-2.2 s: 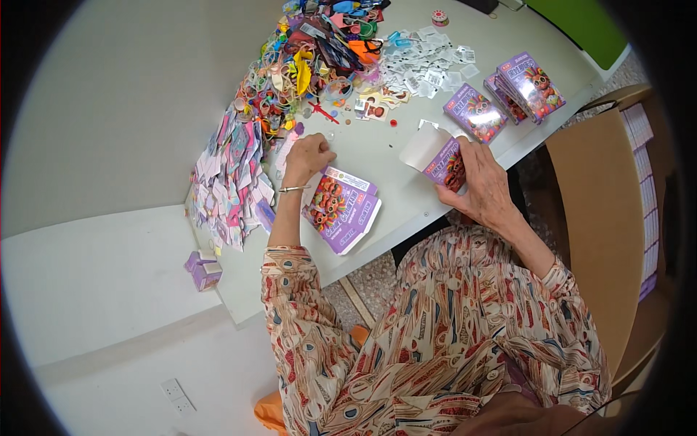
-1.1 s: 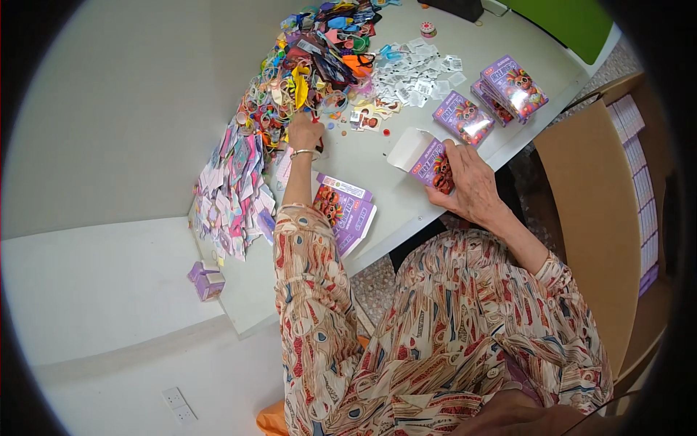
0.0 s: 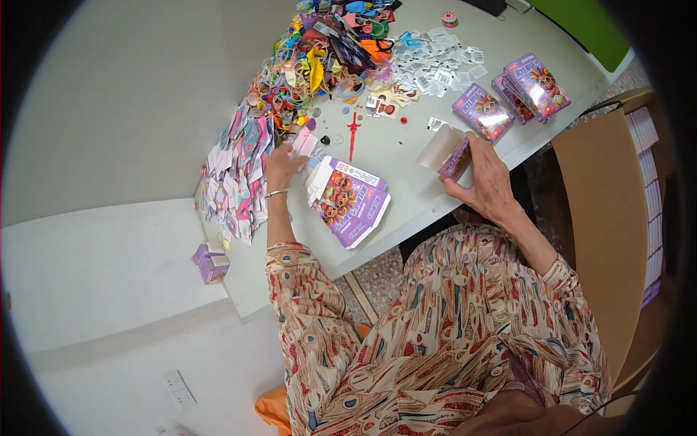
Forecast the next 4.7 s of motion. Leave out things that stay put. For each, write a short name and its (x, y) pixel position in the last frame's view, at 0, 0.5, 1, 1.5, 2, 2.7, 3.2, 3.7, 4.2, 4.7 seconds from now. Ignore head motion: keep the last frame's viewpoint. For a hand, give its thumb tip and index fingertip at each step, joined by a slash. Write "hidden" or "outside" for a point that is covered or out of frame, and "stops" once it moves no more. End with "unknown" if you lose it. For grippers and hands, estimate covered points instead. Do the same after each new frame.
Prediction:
pink cartoon card: (304, 143) (305, 143) (289, 120) (416, 143) (432, 138) (435, 139) (429, 140) (439, 136) (442, 138) (449, 142)
left hand: (302, 156)/(289, 150) (306, 157)/(289, 151) (276, 126)/(276, 127) (396, 135)/(406, 128) (405, 133)/(416, 127) (396, 127)/(395, 117) (359, 131)/(355, 125) (422, 150)/(425, 133) (435, 158)/(429, 149) (437, 155)/(436, 146)

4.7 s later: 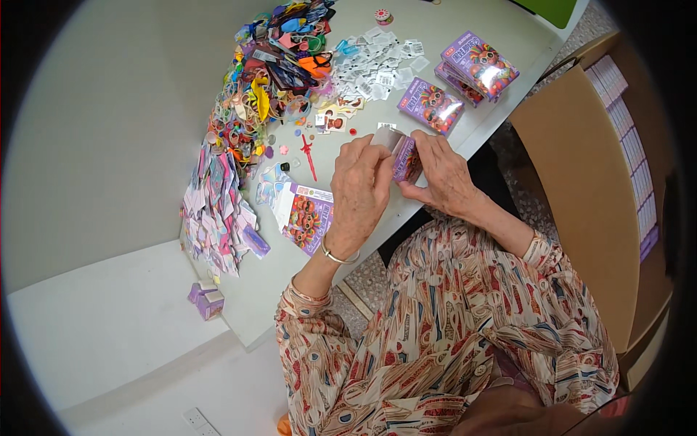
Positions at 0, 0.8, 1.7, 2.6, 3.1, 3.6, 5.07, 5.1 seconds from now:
open purple carton: (405, 159) (402, 158) (414, 164) (426, 157) (425, 157) (422, 159) (399, 169) (400, 170)
pink cartoon card: (396, 146) (322, 144) (359, 148) (354, 146) (349, 137) (337, 131) hidden hidden
left hand: (387, 162)/(384, 154) (286, 137)/(285, 127) (325, 168)/(307, 138) (350, 165)/(349, 137) (346, 149)/(343, 135) (318, 132)/(318, 129) (373, 156)/(382, 143) (377, 153)/(385, 140)
right hand: (407, 181)/(415, 132) (405, 180)/(414, 132) (417, 183)/(423, 135) (422, 183)/(430, 128) (421, 182)/(430, 127) (419, 183)/(427, 132) (407, 188)/(406, 139) (407, 188)/(407, 139)

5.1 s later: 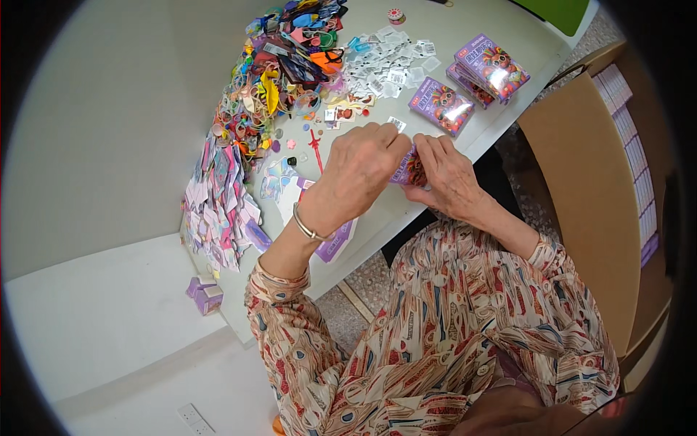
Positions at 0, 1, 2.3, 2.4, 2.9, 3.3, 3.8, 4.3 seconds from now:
open purple carton: (409, 168) (406, 156) (411, 159) (412, 156) (405, 147) stops
red toy sword: (316, 149) (316, 145) hidden hidden (393, 148) (388, 148) (391, 144) (387, 152)
left hand: (389, 149)/(397, 137) (318, 159)/(311, 156) (389, 166)/(397, 139) (390, 167)/(398, 139) (286, 140)/(284, 141) (290, 143)/(287, 141) (372, 154)/(372, 141) (393, 170)/(360, 150)
right hand: (416, 186)/(418, 137) (408, 178)/(418, 129) (409, 181)/(418, 131) (410, 180)/(419, 130) (406, 172)/(420, 125) (404, 171)/(419, 124) (405, 169)/(416, 114) (406, 174)/(407, 119)

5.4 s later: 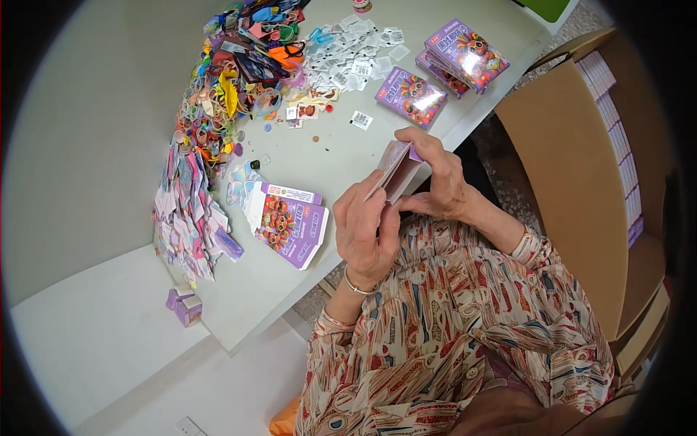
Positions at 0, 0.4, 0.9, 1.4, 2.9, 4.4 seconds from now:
open purple carton: (401, 172) (399, 184) (383, 173) (392, 169) (450, 213) (495, 228)
pink cartoon card: (390, 171) (391, 184) (375, 174) (383, 170) (336, 194) (363, 222)
red toy sword: hidden hidden hidden hidden (441, 213) (496, 219)
left hand: (392, 201)/(382, 185) (395, 215)/(374, 203) (365, 195)/(361, 178) (386, 188)/(382, 178) (299, 210)/(296, 209) (324, 233)/(319, 229)
right hand: (387, 201)/(413, 146) (390, 205)/(418, 158) (398, 190)/(399, 145) (406, 192)/(402, 146) (439, 233)/(460, 182) (474, 255)/(512, 197)

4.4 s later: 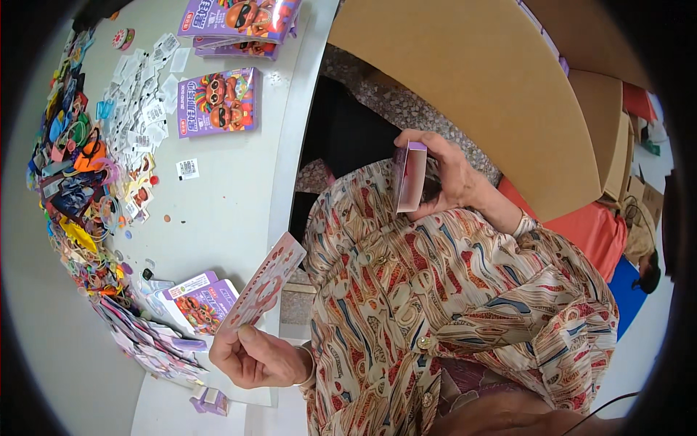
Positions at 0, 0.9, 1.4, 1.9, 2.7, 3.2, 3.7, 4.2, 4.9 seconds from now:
open purple carton: (412, 177) (314, 170) (242, 182) (245, 176) (246, 184) (246, 176) (173, 181) (169, 130) (243, 175)
pink cartoon card: (262, 284) (253, 247) (188, 235) (200, 221) (193, 224) (148, 251) (161, 323) (179, 304) (178, 250)
red toy sword: (406, 166) (294, 197) (224, 215) (234, 208) hidden hidden hidden (143, 223) (143, 223)
left hand: (235, 332)/(229, 325) (240, 304)/(222, 308) (189, 282)/(170, 277) (204, 271)/(184, 261) (190, 273)/(173, 264) (144, 308)/(132, 306) (173, 360)/(166, 357) (186, 336)/(179, 335) (186, 287)/(181, 285)
right hand: (405, 211)/(412, 134) (330, 196)/(311, 129) (268, 201)/(232, 146) (267, 197)/(232, 129) (271, 204)/(223, 153) (270, 199)/(230, 127) (199, 172)/(162, 157) (179, 102)/(145, 102) (284, 187)/(228, 155)

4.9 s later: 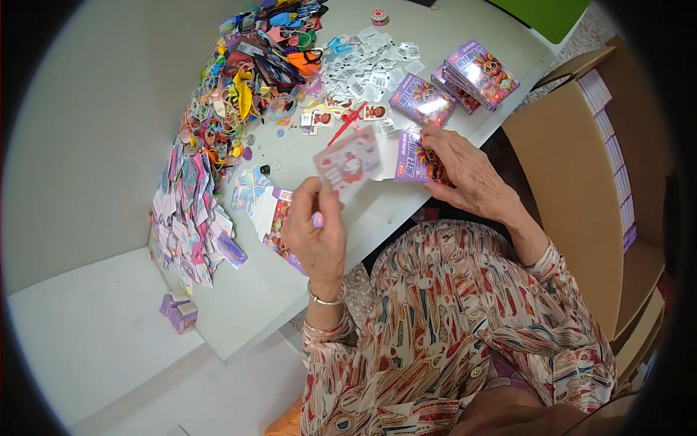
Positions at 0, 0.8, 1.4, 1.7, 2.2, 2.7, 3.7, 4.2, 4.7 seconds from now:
open purple carton: (420, 158) (431, 167) (424, 171) (424, 181) (450, 173) (451, 175) (439, 184) (435, 179) (432, 174)
pink cartoon card: (348, 162) (388, 163) hidden hidden hidden hidden hidden hidden hidden
small white barcode packet: (387, 128) (387, 128) (387, 128) (387, 128) (387, 128) (387, 114) (434, 152) hidden hidden
left hand: (327, 187)/(324, 184) (371, 173)/(370, 170) (403, 176)/(375, 151) (408, 183)/(379, 149) (391, 129)/(371, 111) (382, 126)/(376, 110) (421, 164)/(417, 147) (407, 160)/(412, 147) (341, 131)/(329, 129)
right hand: (433, 185)/(427, 140) (439, 194)/(438, 151) (426, 192)/(436, 147) (435, 180)/(428, 164) (461, 168)/(454, 168) (459, 172)/(452, 171) (448, 175)/(439, 178) (446, 164)/(436, 173) (449, 159)/(439, 170)

